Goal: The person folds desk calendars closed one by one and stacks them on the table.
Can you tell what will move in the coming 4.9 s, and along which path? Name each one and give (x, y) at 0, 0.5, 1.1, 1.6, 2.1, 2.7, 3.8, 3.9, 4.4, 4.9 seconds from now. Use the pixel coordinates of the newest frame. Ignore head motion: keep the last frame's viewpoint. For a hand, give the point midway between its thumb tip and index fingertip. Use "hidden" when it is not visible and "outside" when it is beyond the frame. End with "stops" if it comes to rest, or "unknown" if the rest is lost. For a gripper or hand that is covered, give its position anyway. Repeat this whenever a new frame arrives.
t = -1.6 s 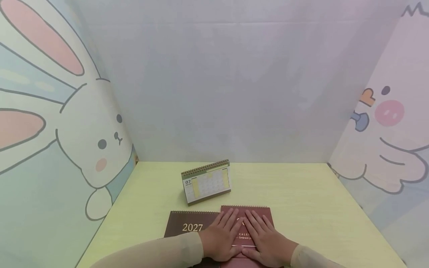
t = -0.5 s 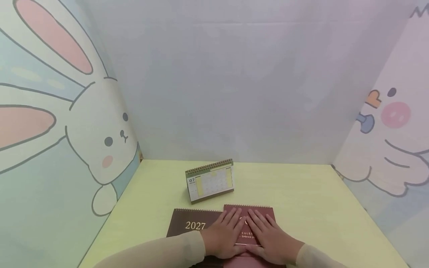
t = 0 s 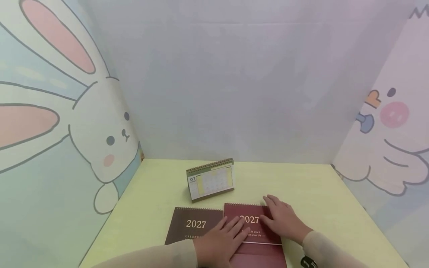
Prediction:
red 2027 desk calendar: (252, 235) (252, 235) (255, 235) (256, 235) (258, 233) (258, 230) (245, 231) (243, 231) (237, 232) (229, 233)
left hand: (250, 255) (248, 259) (247, 258) (239, 230) (232, 220) (234, 218) (220, 219) (219, 220) (212, 221) (204, 222)
right hand: (263, 209) (262, 213) (266, 212) (266, 209) (270, 208) (269, 204) (256, 204) (254, 205) (248, 204) (242, 204)

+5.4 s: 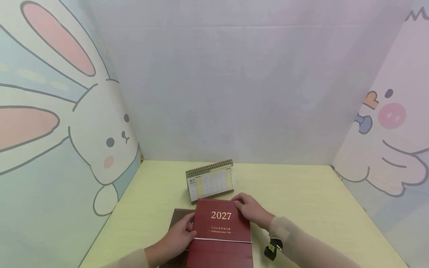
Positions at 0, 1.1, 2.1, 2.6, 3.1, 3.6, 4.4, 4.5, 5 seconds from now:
red 2027 desk calendar: (221, 234) (207, 234) (196, 236) stops
left hand: (194, 224) (180, 226) (179, 225) (174, 229) (174, 231) (173, 225) (175, 181) (176, 179) (182, 177)
right hand: (233, 205) (219, 204) (209, 211) (207, 214) (206, 214) (210, 208) (237, 181) (236, 181) (227, 180)

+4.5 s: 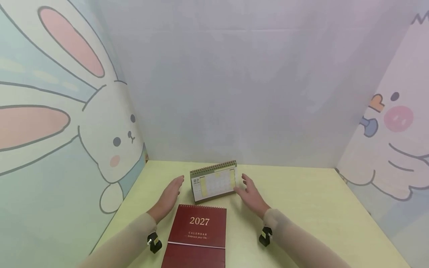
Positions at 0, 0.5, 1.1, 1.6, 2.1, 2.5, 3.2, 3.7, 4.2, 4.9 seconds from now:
left hand: (180, 179) (186, 177) (188, 178) (188, 178) (189, 176) (188, 173) (191, 169) (189, 164) stops
right hand: (239, 181) (231, 181) (230, 181) (230, 181) (230, 181) (229, 181) (230, 180) (233, 178) unknown

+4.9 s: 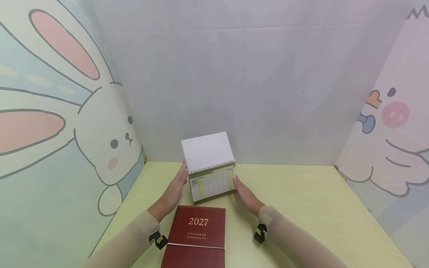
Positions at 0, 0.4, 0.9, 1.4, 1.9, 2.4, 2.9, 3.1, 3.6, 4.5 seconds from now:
left hand: (186, 162) (185, 166) (185, 172) (186, 178) (188, 185) (187, 187) (186, 187) (186, 185) (195, 179) (194, 172)

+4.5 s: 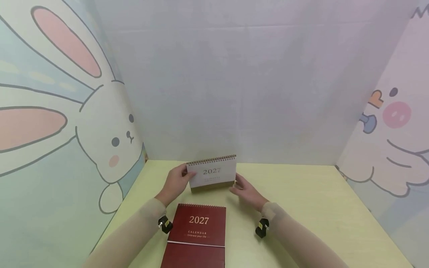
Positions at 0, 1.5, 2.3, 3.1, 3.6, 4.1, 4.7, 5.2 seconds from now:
white desk calendar with kraft base: (212, 174) (215, 171) (215, 180) (227, 199) (239, 212) (248, 221) (252, 229) (256, 233)
left hand: (195, 170) (194, 161) (194, 167) (205, 186) (216, 200) (221, 204) (228, 211) (233, 220)
right hand: (232, 181) (237, 179) (240, 190) (254, 209) (268, 226) (278, 237) (280, 246) (284, 250)

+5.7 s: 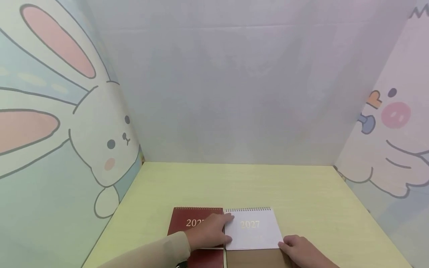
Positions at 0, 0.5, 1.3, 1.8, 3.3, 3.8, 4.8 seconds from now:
left hand: (234, 232) (240, 232) (252, 239) (250, 242) (251, 244) unknown
right hand: (283, 254) (283, 252) (250, 240) (251, 242) stops

